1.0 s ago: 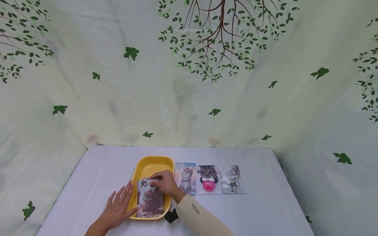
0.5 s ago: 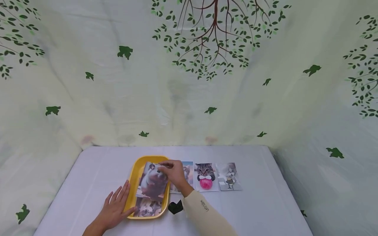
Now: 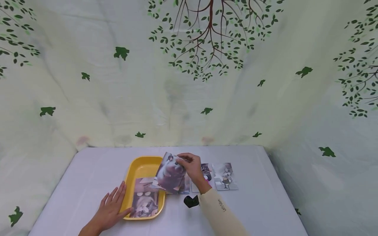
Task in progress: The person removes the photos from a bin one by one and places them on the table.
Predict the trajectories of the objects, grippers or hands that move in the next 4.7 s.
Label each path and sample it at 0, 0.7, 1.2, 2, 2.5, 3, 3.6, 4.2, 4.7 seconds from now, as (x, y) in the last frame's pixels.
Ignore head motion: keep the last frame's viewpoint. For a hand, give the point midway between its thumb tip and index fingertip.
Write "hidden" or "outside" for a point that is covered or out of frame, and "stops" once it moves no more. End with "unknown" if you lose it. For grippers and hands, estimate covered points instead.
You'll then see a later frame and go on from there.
white hamster photo: (169, 173) (224, 175) (249, 175) (247, 176) stops
right hand: (171, 157) (220, 160) (243, 161) (240, 164) (237, 162) (201, 165) (160, 171) (138, 179) (138, 183)

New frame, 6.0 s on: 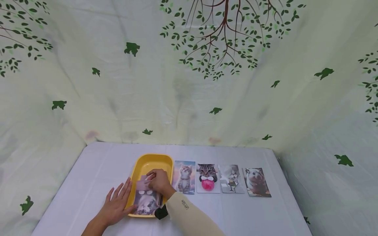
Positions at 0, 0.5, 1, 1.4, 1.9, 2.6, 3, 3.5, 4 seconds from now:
pinkish-gray fluffy pet photo: (147, 197) (147, 197) (154, 185) (174, 186) (188, 210) (182, 220) (181, 221) stops
right hand: (142, 181) (141, 179) (154, 167) (176, 168) (187, 190) (178, 200) (177, 200) (157, 177) (143, 175)

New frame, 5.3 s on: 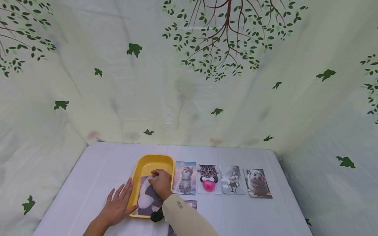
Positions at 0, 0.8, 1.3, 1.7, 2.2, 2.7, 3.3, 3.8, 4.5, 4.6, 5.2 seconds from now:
black and white panda photo: (150, 196) (150, 195) (152, 192) (163, 178) (191, 186) (215, 211) (214, 221) stops
right hand: (145, 176) (144, 177) (149, 171) (164, 159) (191, 165) (210, 188) (208, 198) (208, 199) (197, 186) (190, 182) (153, 169)

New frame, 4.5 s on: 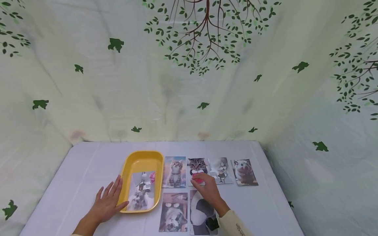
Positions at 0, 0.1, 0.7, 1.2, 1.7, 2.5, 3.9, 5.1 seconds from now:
pale cartoon collage photo: (142, 191) (142, 191) (142, 191) (142, 191) (139, 191) (138, 192) (153, 177) (229, 206)
right hand: (186, 179) (179, 176) (141, 166) (134, 168) (136, 170) (134, 174) (157, 156) (220, 184)

